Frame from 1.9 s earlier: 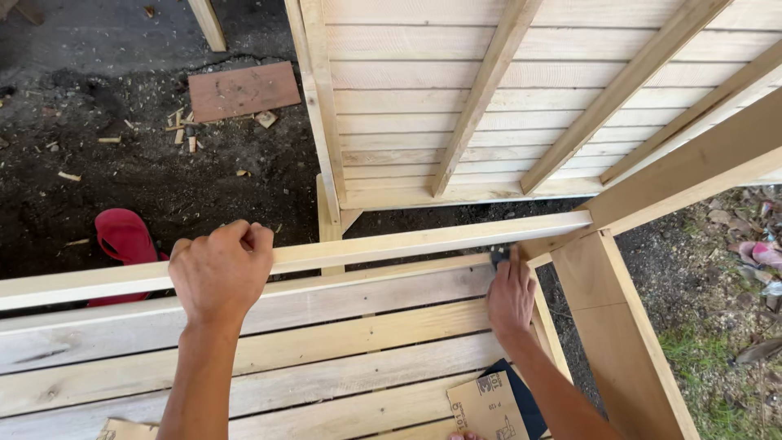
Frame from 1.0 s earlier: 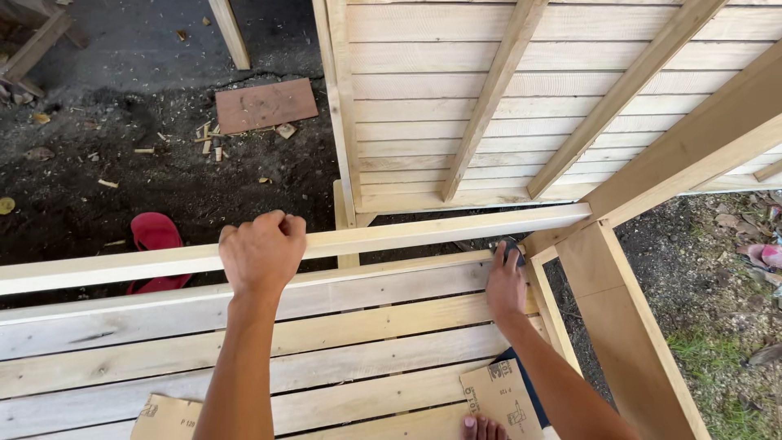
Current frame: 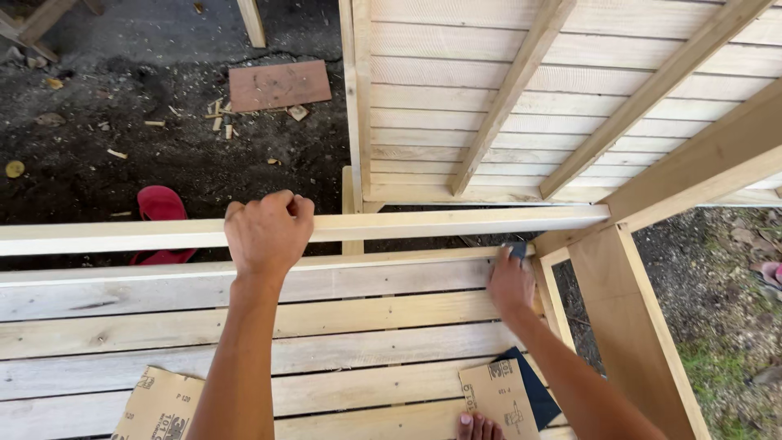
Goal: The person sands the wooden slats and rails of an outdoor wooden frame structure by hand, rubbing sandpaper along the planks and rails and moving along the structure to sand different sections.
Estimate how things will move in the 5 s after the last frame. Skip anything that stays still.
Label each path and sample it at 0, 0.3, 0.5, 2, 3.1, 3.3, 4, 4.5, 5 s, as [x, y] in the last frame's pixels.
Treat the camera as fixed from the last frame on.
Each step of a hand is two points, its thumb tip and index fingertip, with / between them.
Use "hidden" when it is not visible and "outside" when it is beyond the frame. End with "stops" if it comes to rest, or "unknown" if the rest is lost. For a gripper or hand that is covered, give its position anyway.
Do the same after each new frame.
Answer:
small folded dark sandpaper: [516, 251] [514, 239] [492, 258] [413, 245] [412, 241] [404, 266] [404, 251] [402, 252] [404, 244]
left hand: [298, 199]/[292, 222] [299, 198]/[294, 223] [301, 197]/[296, 222] [392, 310]/[378, 285] [380, 340]/[372, 308] [380, 338]/[373, 307] [382, 339]/[373, 307] stops
right hand: [494, 269]/[506, 251] [501, 254]/[507, 246] [486, 269]/[493, 256] [403, 266]/[410, 252] [398, 256]/[409, 252] [388, 280]/[399, 266] [392, 274]/[404, 266] [393, 270]/[407, 268] [394, 266]/[406, 263]

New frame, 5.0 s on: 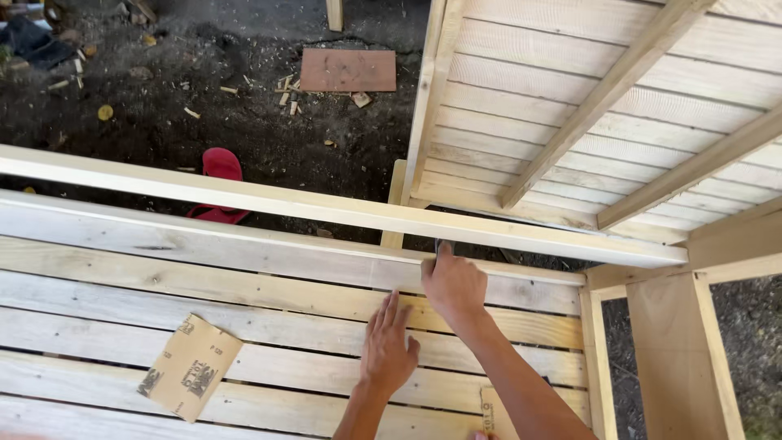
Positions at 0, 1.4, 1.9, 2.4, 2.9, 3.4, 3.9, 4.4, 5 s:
small folded dark sandpaper: [444, 247] [453, 245] [446, 256] [498, 252] [475, 247] [453, 275] [469, 257] [468, 271] [476, 278]
left hand: [411, 338]/[407, 304] [409, 287]/[407, 288] [396, 189]/[384, 214] stops
right hand: [429, 267]/[442, 267] [439, 256]/[452, 258] [443, 265]/[456, 262] [453, 251]/[464, 255] [458, 258]/[473, 251] [449, 289]/[462, 273] [460, 281]/[472, 260] [464, 288]/[473, 273] [470, 296]/[484, 285]

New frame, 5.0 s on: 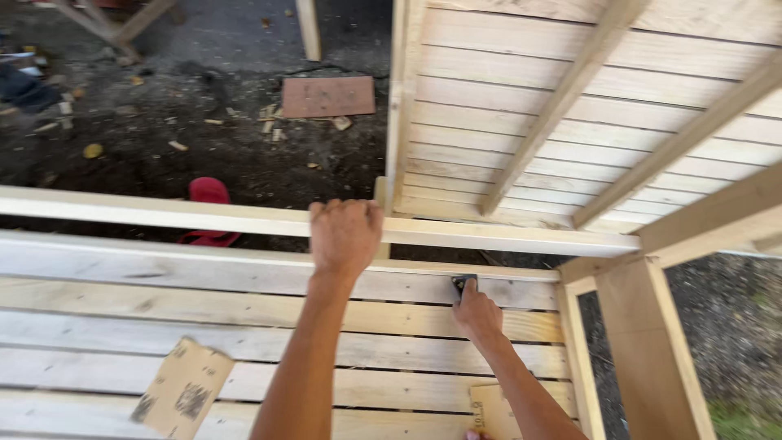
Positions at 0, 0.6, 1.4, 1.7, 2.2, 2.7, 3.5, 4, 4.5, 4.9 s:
small folded dark sandpaper: [463, 285] [481, 283] [534, 272] [521, 279] [563, 276] [526, 296] [534, 281] [499, 296] [388, 304] [426, 317]
left hand: [373, 204]/[365, 225] [368, 206]/[359, 228] [368, 206]/[359, 230] [367, 207]/[358, 231] [362, 206]/[351, 233] [361, 207]/[351, 228] [361, 209]/[351, 234] [362, 207]/[352, 233] [380, 244]/[381, 235] [418, 318]/[412, 319]
right hand: [458, 303]/[471, 291] [474, 298]/[486, 282] [515, 289]/[530, 274] [510, 297]/[522, 283] [553, 279]/[563, 261] [528, 316]/[534, 287] [518, 309]/[523, 277] [505, 323]/[513, 293] [396, 314]/[390, 299] [440, 307]/[440, 302]

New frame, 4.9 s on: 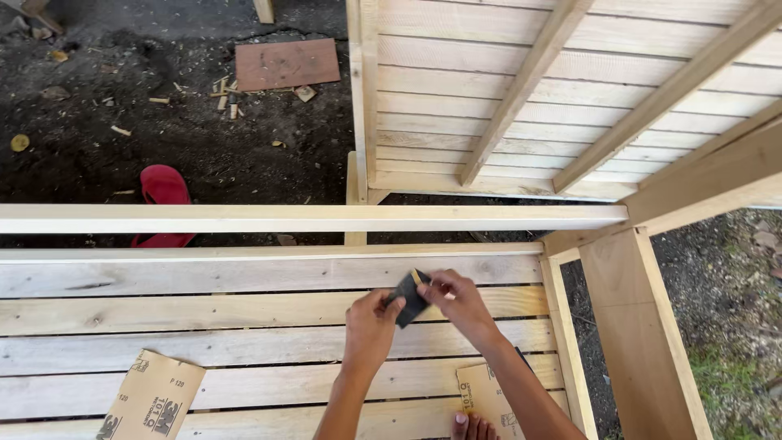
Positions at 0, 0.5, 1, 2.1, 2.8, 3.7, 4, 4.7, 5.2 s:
small folded dark sandpaper: [409, 298] [369, 258] [508, 266] [506, 263] [383, 311] [358, 334] [374, 287] [452, 259] [358, 277]
left hand: [401, 300]/[395, 302] [366, 251]/[358, 264] [396, 271]/[389, 283] [392, 316]/[394, 327] [391, 302]/[393, 296] [361, 317]/[368, 320] [377, 288]/[368, 282] [436, 266]/[440, 257] [343, 273]/[350, 263]
right hand: [423, 286]/[422, 281] [376, 272]/[366, 243] [480, 264]/[494, 263] [513, 280]/[518, 256] [424, 329]/[420, 306] [446, 256]/[444, 246] [438, 260]/[438, 245] [453, 272]/[456, 262] [375, 276]/[372, 274]

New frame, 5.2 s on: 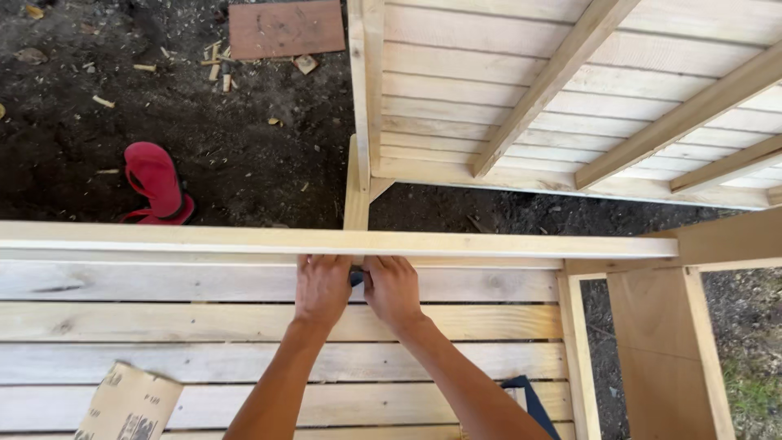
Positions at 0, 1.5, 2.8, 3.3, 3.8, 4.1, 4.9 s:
small folded dark sandpaper: [357, 275] [470, 269] [439, 265] [485, 268] [528, 267] [527, 263] [522, 265]
left hand: [340, 270]/[348, 260] [279, 161]/[265, 190] [268, 169]/[253, 193] [254, 172]/[241, 197] [249, 171]/[235, 196] [245, 172]/[231, 194] [227, 171]/[211, 199]
right hand: [374, 274]/[372, 273] [473, 272]/[478, 262] [455, 258]/[459, 244] [498, 265]/[499, 259] [526, 272]/[544, 256] [549, 253]/[529, 262] [538, 259]/[525, 263]

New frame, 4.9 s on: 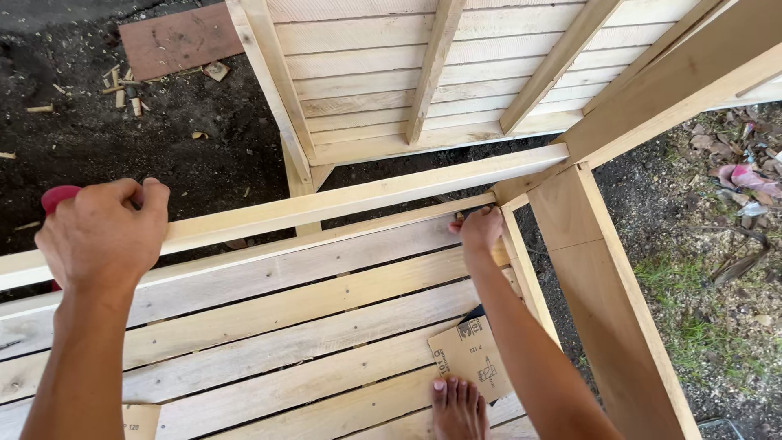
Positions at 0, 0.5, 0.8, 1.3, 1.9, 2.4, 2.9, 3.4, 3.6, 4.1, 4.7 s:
small folded dark sandpaper: [470, 215] [469, 213] [467, 216] [469, 233] [474, 216] [473, 216] [459, 220] [424, 227] [393, 233] [339, 243] [421, 220]
left hand: [150, 187]/[141, 219] [145, 190]/[139, 221] [142, 191]/[133, 219] [146, 191]/[138, 221] [153, 188]/[148, 217] [161, 190]/[154, 217] [161, 188]/[156, 219] [167, 186]/[161, 213] [162, 188]/[157, 217] [170, 184]/[163, 211] [174, 184]/[167, 211]
right hand: [483, 205]/[473, 213] [478, 201]/[471, 205] [469, 208]/[465, 207] [482, 218]/[481, 231] [480, 206]/[473, 207] [483, 202]/[470, 206] [464, 214]/[459, 214] [433, 219]/[431, 218] [405, 223]/[406, 234] [348, 223]/[352, 231] [402, 220]/[433, 228]

